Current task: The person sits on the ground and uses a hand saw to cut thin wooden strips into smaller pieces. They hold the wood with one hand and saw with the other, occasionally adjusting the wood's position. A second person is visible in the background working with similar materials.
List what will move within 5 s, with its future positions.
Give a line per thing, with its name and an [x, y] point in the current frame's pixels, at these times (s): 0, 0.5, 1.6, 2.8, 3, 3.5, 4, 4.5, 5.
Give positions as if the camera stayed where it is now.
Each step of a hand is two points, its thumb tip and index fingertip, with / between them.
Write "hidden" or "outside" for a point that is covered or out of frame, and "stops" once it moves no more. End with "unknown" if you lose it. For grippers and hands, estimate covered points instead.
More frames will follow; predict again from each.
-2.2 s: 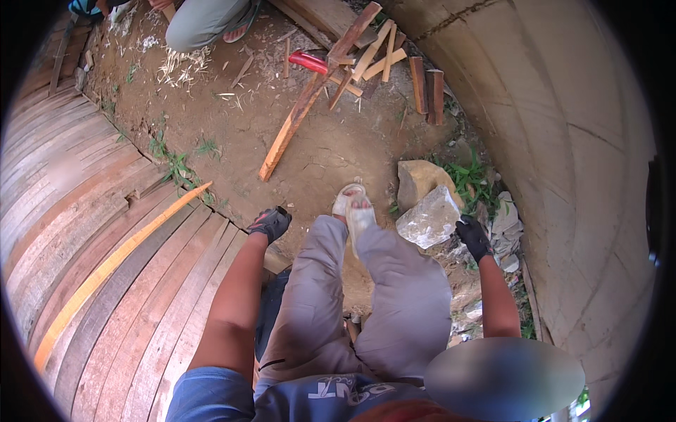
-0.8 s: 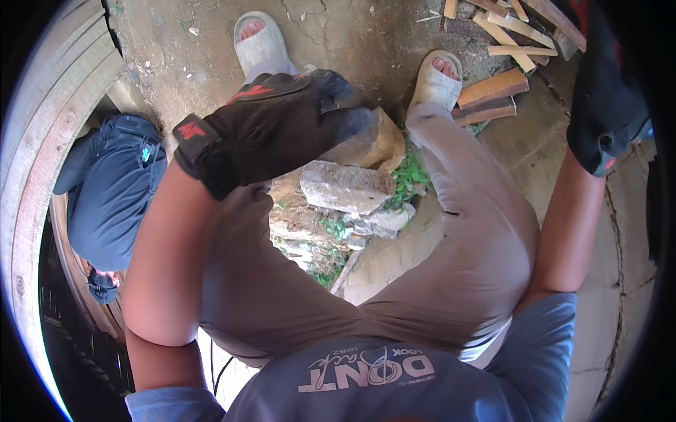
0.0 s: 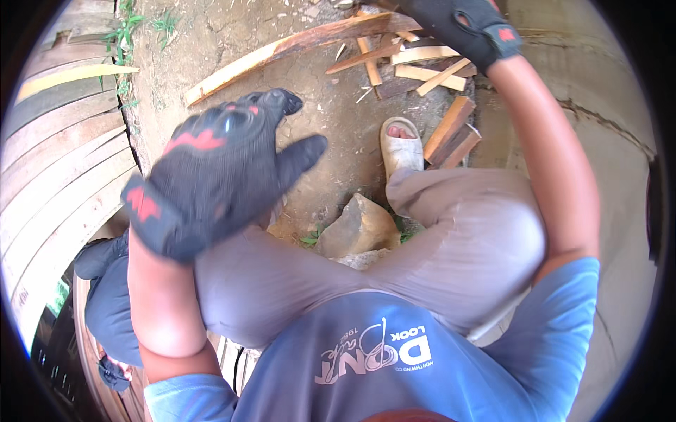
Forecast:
red-handled hand saw: hidden outside [506, 308] [484, 57] [462, 29] outside outside outside outside
long brown and orange wooden strip: [317, 36] [298, 67] [327, 95] [339, 37] [335, 35] [331, 46] [332, 42] stops
left hand: [302, 144]/[282, 107] [276, 88]/[259, 71] [246, 141]/[225, 122] [366, 45]/[358, 23] [364, 41]/[356, 26] [363, 46]/[352, 34] [368, 44]/[356, 27] stops
right hand: outside outside [547, 332]/[580, 286] [531, 125]/[538, 95] [511, 77]/[515, 53] [413, 7]/outside [407, 23]/[419, 7] [412, 19]/[421, 1] [432, 27]/[442, 11]

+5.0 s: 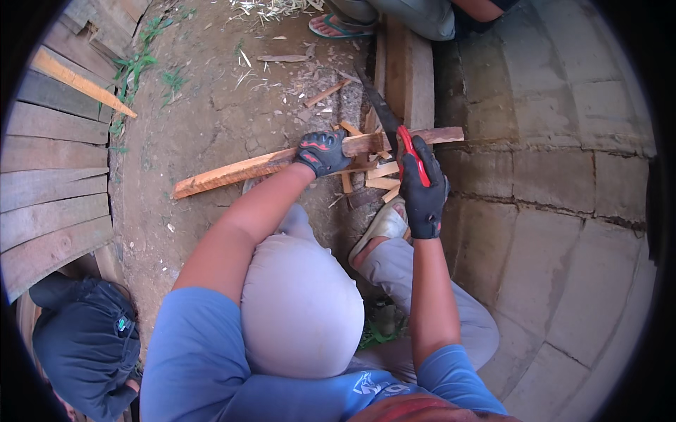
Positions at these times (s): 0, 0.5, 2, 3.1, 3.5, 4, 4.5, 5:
red-handled hand saw: [396, 129] [380, 114] [387, 121] [389, 133] [409, 220] [382, 110] [412, 233] [382, 117]
right hand: [408, 156]/[416, 140] [394, 136]/[399, 122] [403, 149]/[406, 133] [402, 167]/[407, 151] [419, 265]/[427, 245] [390, 131]/[396, 117] [421, 282]/[428, 260] [395, 136]/[400, 124]

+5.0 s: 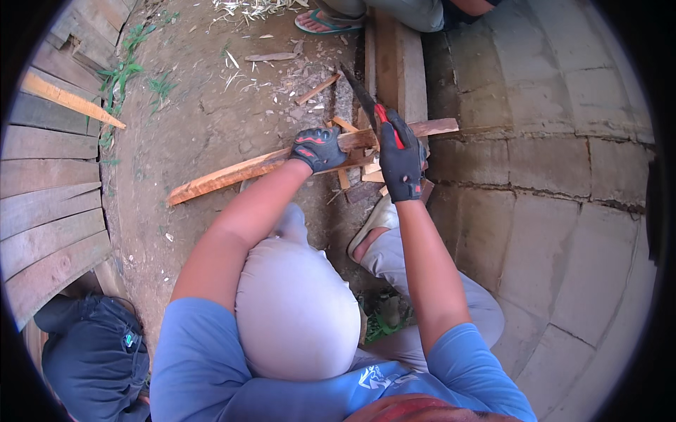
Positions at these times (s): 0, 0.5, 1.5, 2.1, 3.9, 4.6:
red-handled hand saw: [374, 111] [406, 201] [414, 220] [408, 213] [405, 197] [385, 142]
right hand: [388, 130]/[392, 117] [420, 244]/[425, 223] [444, 278]/[437, 247] [442, 283]/[428, 252] [408, 239]/[420, 215] [393, 169]/[400, 151]

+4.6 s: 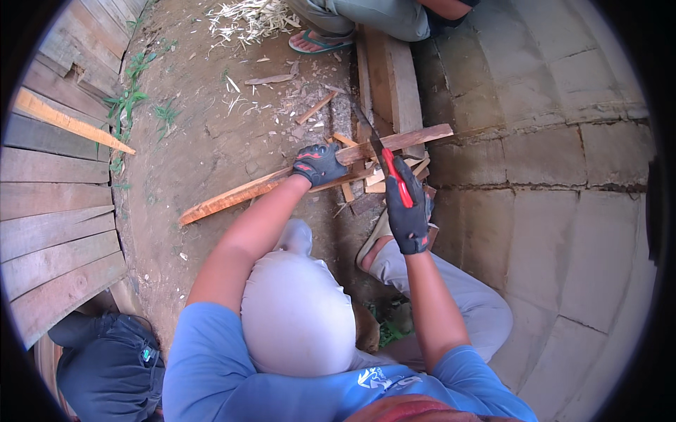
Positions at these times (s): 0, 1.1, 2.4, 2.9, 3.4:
red-handled hand saw: [382, 154] [370, 125] [379, 137] [375, 139] [387, 169]
right hand: [392, 179]/[397, 162] [384, 156]/[389, 140] [378, 159]/[383, 139] [374, 164]/[379, 141] [391, 205]/[396, 183]

